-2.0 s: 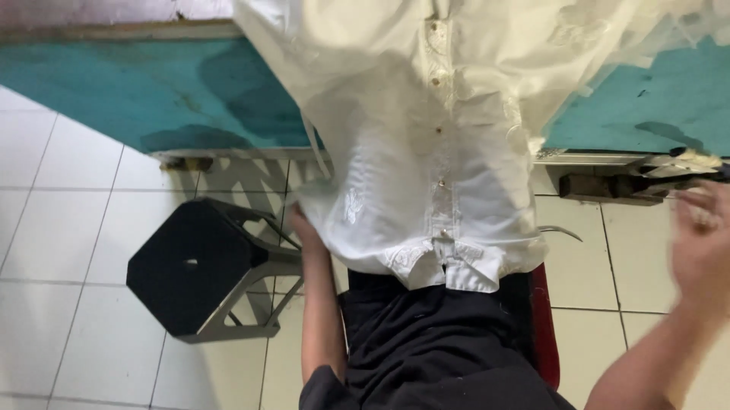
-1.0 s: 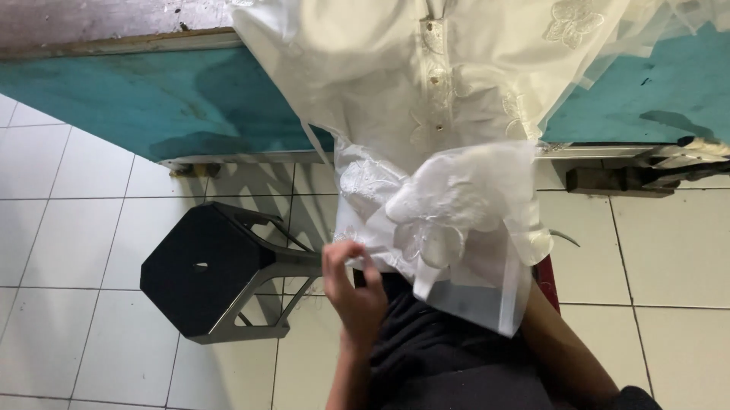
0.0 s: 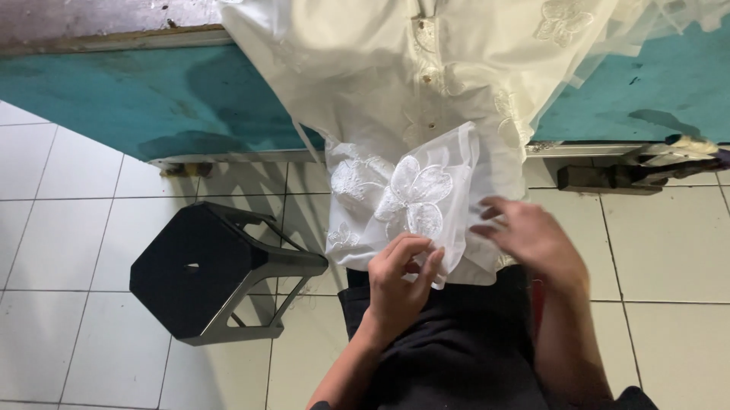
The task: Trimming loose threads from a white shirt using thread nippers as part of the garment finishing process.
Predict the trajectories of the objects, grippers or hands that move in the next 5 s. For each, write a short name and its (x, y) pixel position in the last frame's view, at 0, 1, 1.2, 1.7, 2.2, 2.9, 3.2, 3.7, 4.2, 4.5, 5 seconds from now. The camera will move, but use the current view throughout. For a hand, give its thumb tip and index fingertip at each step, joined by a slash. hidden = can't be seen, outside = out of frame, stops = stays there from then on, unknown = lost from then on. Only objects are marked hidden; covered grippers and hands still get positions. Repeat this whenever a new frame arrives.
thread nippers: hidden (460, 291) (448, 301) (453, 297) (442, 301) (445, 292) (457, 282) (459, 283) (456, 296) (487, 274) (472, 257)
left hand: (442, 251)/(435, 251) (307, 239)/(280, 214) (407, 256)/(397, 233) (348, 228)/(363, 235) (414, 281)/(388, 239) (376, 269)/(364, 279) (352, 269)/(353, 272) (330, 321)/(306, 284) (353, 214)/(341, 191) (399, 228)/(399, 224) (409, 232)/(408, 224)
right hand: (474, 231)/(476, 208) (427, 291)/(430, 287) (416, 302)/(418, 300) (421, 304)/(428, 301) (414, 308)/(418, 307) (416, 297)/(422, 297) (423, 284)/(425, 289) (424, 285)/(429, 290) (431, 302)/(433, 303) (433, 284)/(447, 224) (424, 247)/(419, 246)

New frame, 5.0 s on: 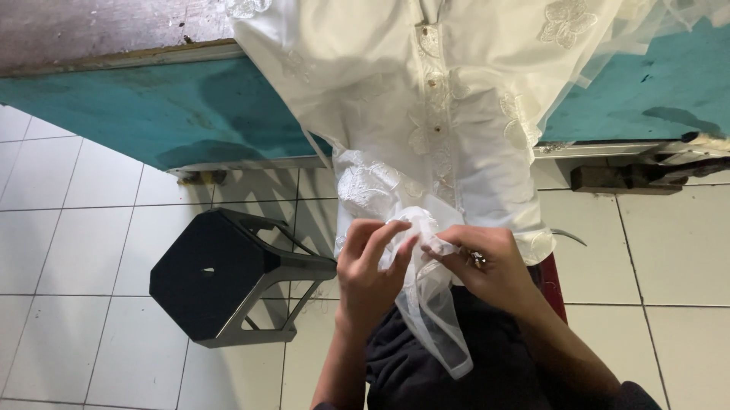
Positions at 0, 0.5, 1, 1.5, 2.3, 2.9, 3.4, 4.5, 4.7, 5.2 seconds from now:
thread nippers: (473, 259) (447, 266) (444, 256) (452, 262) (451, 258) (449, 265) (447, 262) (477, 255) (478, 255) (477, 266)
left hand: (411, 234)/(410, 226) (435, 254)/(420, 245) (423, 247)/(421, 243) (423, 247)/(423, 243) (432, 254)/(434, 254) (424, 252)/(423, 253) (424, 252)/(421, 254) (373, 252)/(374, 254) (353, 250)/(345, 242) (441, 257)/(439, 255)
right hand: (426, 249)/(421, 248) (431, 252)/(429, 246) (433, 246)/(430, 236) (449, 282)/(458, 261) (448, 268)/(458, 255) (450, 277)/(461, 264) (444, 273)/(455, 260) (450, 258)/(454, 262) (449, 258)/(453, 263) (451, 265)/(438, 257)

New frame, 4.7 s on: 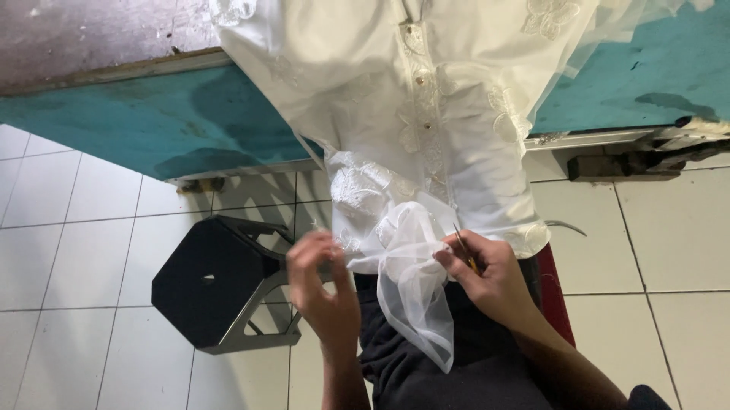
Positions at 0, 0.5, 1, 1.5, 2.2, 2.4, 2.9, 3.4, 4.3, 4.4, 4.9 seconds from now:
white embroidered shirt: (424, 131) (424, 131) (424, 132) (424, 132) (422, 135) (421, 133) (427, 131) (435, 185) (444, 180) stops
thread nippers: (467, 252) (466, 263) (451, 251) (444, 251) (522, 212) (553, 216) (541, 211) (599, 361) (535, 200) (536, 199) (519, 191)
left hand: (340, 252)/(332, 245) (427, 255)/(425, 253) (417, 256)/(417, 255) (419, 257)/(419, 256) (157, 313)/(143, 323) (186, 304)/(164, 304) (359, 239)/(355, 246) (355, 398)/(362, 406) (452, 162)/(447, 153) (453, 161)/(451, 158) (430, 152)/(428, 147)
right hand: (438, 256)/(443, 261) (440, 263)/(427, 255) (453, 261)/(443, 257) (446, 259)/(441, 261) (498, 236)/(502, 212) (523, 231)/(528, 212) (527, 208)/(531, 209) (592, 372)/(601, 378) (506, 194)/(523, 189) (508, 194)/(523, 190) (497, 195)/(525, 179)

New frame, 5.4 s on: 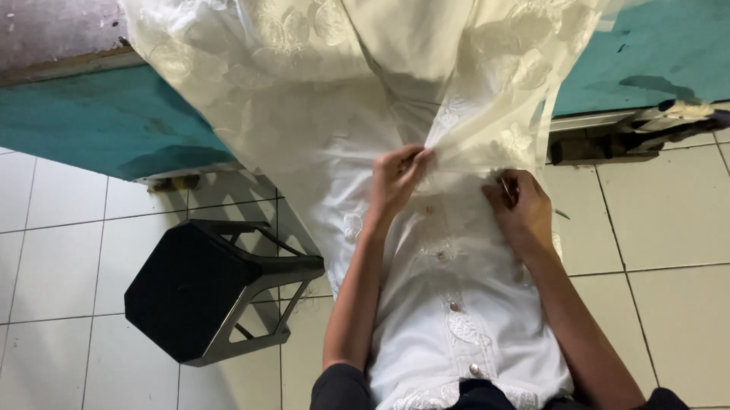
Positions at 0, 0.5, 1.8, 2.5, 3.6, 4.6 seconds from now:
thread nippers: (505, 190) (502, 194) (443, 175) (424, 184) (438, 167) (475, 207)
left hand: (432, 154)/(435, 153) (414, 167)/(418, 174) (419, 182)/(419, 173) (406, 170)/(406, 173) (371, 166)/(376, 170) (402, 220)/(412, 216)
right hand: (484, 187)/(504, 179) (479, 194)/(498, 185) (434, 185)/(451, 182) (419, 197)/(435, 193) (419, 184)/(429, 179) (449, 201)/(459, 202)

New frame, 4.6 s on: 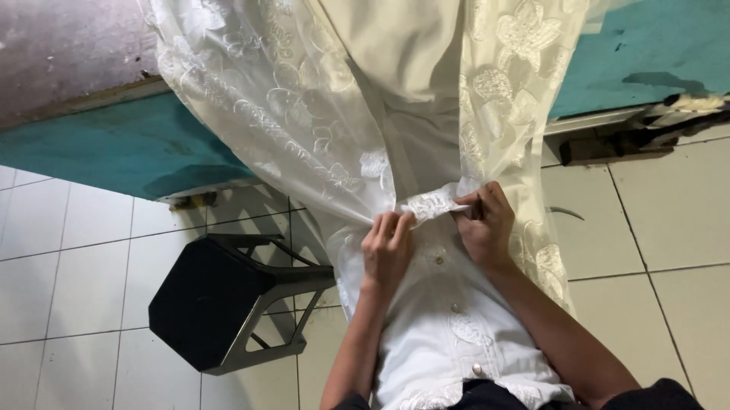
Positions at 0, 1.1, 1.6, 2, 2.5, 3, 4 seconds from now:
white embroidered shirt: (428, 188) (427, 197) (428, 196) (422, 195) stops
thread nippers: (476, 207) (453, 227) (439, 224) (432, 223) (430, 224) (415, 231) (410, 231)
left hand: (404, 222)/(413, 218) (418, 217)/(416, 222) (420, 220)/(418, 222) (418, 222)/(415, 221) (404, 221)/(403, 222) stops
right hand: (450, 202)/(459, 203) (444, 242)/(448, 216) (436, 239)/(448, 214) (429, 237)/(440, 223) (428, 235)/(439, 234) (416, 239)/(429, 239) (413, 242)/(424, 242)

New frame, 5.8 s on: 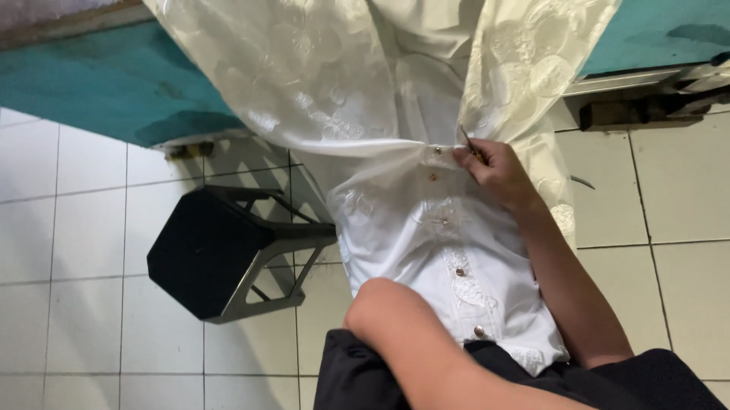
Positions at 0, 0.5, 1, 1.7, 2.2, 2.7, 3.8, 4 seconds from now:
thread nippers: (473, 148) (476, 154) (470, 157) (429, 185) (428, 178) (489, 191) (496, 169) (487, 178)
right hand: (450, 157)/(462, 176) (450, 159)/(459, 170) (448, 167)/(459, 172) (430, 202)/(440, 192) (430, 196)/(438, 183) (489, 192)/(492, 197) (481, 169)/(470, 151) (478, 179)/(473, 166)

